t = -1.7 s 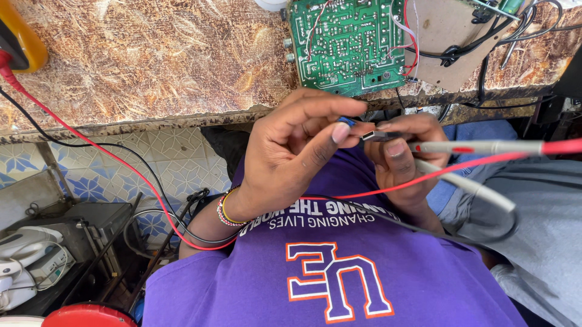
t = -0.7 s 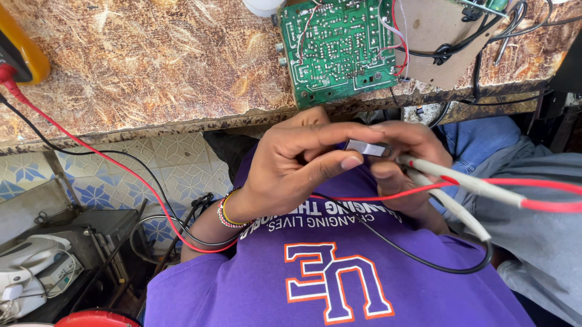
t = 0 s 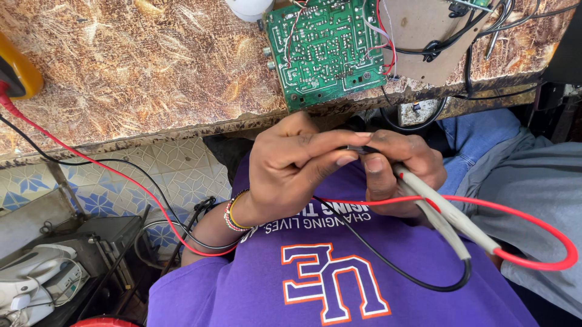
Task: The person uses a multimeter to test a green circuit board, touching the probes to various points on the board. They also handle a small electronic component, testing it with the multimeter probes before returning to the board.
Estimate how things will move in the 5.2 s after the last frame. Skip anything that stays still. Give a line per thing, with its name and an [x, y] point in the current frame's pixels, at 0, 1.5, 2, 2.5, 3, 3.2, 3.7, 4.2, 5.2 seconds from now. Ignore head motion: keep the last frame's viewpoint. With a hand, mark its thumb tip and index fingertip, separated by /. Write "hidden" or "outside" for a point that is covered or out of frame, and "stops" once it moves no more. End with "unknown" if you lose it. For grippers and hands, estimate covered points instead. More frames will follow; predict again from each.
red multimeter probe: [446, 208] [493, 201] [452, 235] [445, 225] [441, 214] [444, 214] [490, 248] [419, 202] [194, 122]
black multimeter probe: [436, 220] [487, 208] [462, 246] [453, 236] [451, 225] [453, 225] [481, 250] [416, 215] [435, 128]
small electronic component: [356, 149] hidden [480, 148] [477, 143] hidden hidden hidden hidden hidden
left hand: [348, 157]/[357, 134] [485, 144]/[493, 156] [490, 139]/[504, 140] [462, 149]/[498, 139] [458, 142]/[491, 133] [458, 140]/[490, 130] [461, 158]/[480, 160] [377, 156]/[371, 123] [249, 94]/[247, 80]
right hand: [374, 155]/[364, 142] [502, 164]/[517, 158] [460, 198]/[460, 185] [451, 191]/[452, 179] [451, 181]/[449, 172] [453, 181]/[453, 171] [484, 208]/[460, 169] [378, 173]/[380, 115] [418, 87]/[419, 55]

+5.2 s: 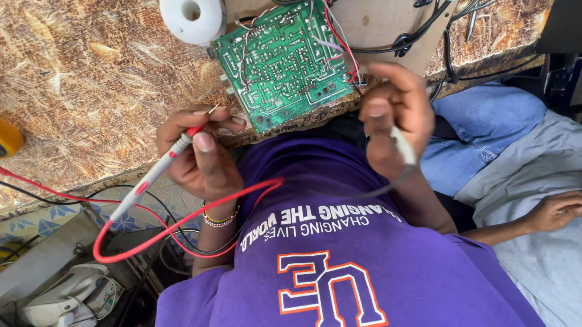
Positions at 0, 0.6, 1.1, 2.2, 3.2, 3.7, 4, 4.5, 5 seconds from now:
red multimeter probe: [153, 175] [159, 169] [158, 169] [163, 170] [159, 173] [159, 164] [164, 166] [167, 164] [190, 161]
black multimeter probe: [400, 144] [383, 129] [387, 131] [393, 131] [397, 134] [398, 131] [399, 132] [398, 137] [377, 135]
left hand: [203, 138]/[203, 120] [210, 133]/[210, 118] [198, 139]/[204, 117] [215, 129]/[216, 116] [179, 154]/[211, 121] [189, 141]/[204, 119] [195, 143]/[215, 121] [202, 141]/[222, 119] [216, 143]/[208, 123]
right hand: [374, 106]/[377, 66] [357, 90]/[360, 73] [358, 90]/[364, 72] [366, 90]/[369, 76] [368, 94]/[371, 83] [369, 95]/[378, 87] [369, 96]/[377, 85] [372, 96]/[378, 88] [359, 98]/[354, 83]

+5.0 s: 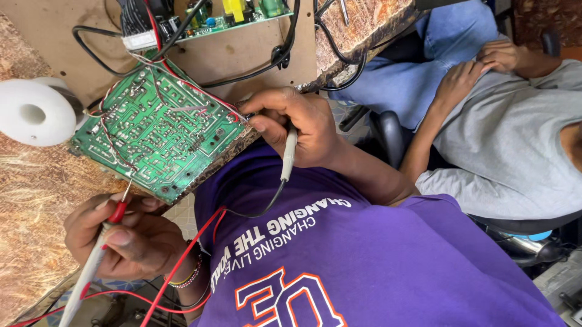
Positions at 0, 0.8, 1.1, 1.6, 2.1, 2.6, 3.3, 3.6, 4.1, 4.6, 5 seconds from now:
green circuit board: [159, 130] [175, 123] [181, 119] [160, 146] [166, 143] [162, 132] stops
red multimeter probe: [93, 263] [87, 271] [91, 274] [87, 288] [100, 281] [108, 276] [113, 275] [116, 274] stops
black multimeter probe: [290, 150] [309, 147] [305, 143] [328, 166] [277, 202] [242, 211] [236, 209] [233, 210] [235, 209] [236, 208] [245, 200]
left hand: [112, 235]/[106, 206] [116, 237]/[112, 211] [122, 238]/[122, 217] [119, 250]/[130, 220] [129, 234]/[132, 216] [137, 226]/[133, 213] [141, 224]/[134, 214] [145, 222]/[138, 212] stops
right hand: [256, 121]/[248, 105] [268, 116]/[268, 100] [259, 116]/[271, 93] [359, 166]/[311, 122] [255, 183]/[271, 175] [222, 214]/[220, 189] [211, 201]/[202, 188] [206, 202]/[198, 189] [209, 203]/[199, 188] [210, 206]/[202, 189] [218, 192]/[218, 176]

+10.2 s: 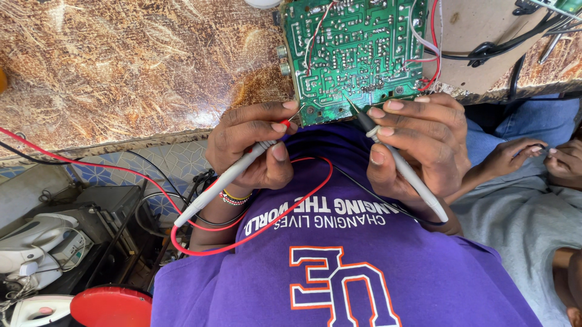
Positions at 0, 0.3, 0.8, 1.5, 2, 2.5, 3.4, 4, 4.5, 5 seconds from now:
green circuit board: [355, 56] [355, 56] [355, 56] [355, 56] [355, 56] [355, 56] [355, 56] [351, 69] [355, 89] [352, 88]
red multimeter probe: [228, 176] [218, 172] [220, 170] [218, 170] [221, 168] [224, 168] [241, 163] [240, 146] [236, 159] [238, 155]
black multimeter probe: [403, 167] [404, 168] [404, 172] [404, 175] [408, 175] [409, 174] [489, 170] [454, 147] [447, 133] [438, 126]
left hand: [278, 139]/[275, 129] [274, 140]/[273, 126] [273, 140]/[275, 125] [271, 144]/[270, 123] [276, 138]/[275, 120] [275, 137]/[272, 120] [282, 138]/[253, 128] [278, 106]/[250, 113] [264, 128]/[249, 126] [268, 124]/[255, 124]
right hand: [380, 149]/[387, 136] [381, 148]/[386, 134] [381, 151]/[385, 137] [374, 158]/[375, 139] [374, 156]/[376, 134] [375, 153]/[375, 136] [493, 160]/[465, 121] [413, 141]/[444, 94] [404, 125]/[441, 88] [398, 115]/[432, 85]

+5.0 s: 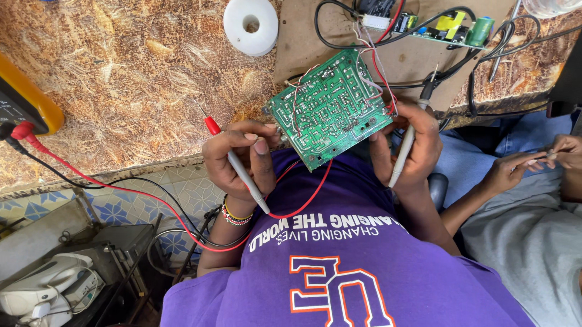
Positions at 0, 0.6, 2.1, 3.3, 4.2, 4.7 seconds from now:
green circuit board: [329, 109] [332, 110] [333, 127] [341, 131] [333, 145] [335, 145]
red multimeter probe: [238, 166] [240, 167] [279, 180] [268, 188] [269, 182] [257, 173]
black multimeter probe: [408, 138] [409, 140] [453, 171] [432, 183] [427, 196] [469, 239]
left hand: [261, 140]/[251, 140] [264, 143]/[255, 139] [315, 176]/[292, 169] [324, 192]/[273, 151] [312, 178]/[283, 155] [299, 173]/[271, 144]
right hand: [374, 131]/[399, 105] [375, 129]/[405, 106] [405, 156]/[430, 142] [373, 176]/[415, 152] [363, 204]/[401, 181] [452, 259]/[442, 235]

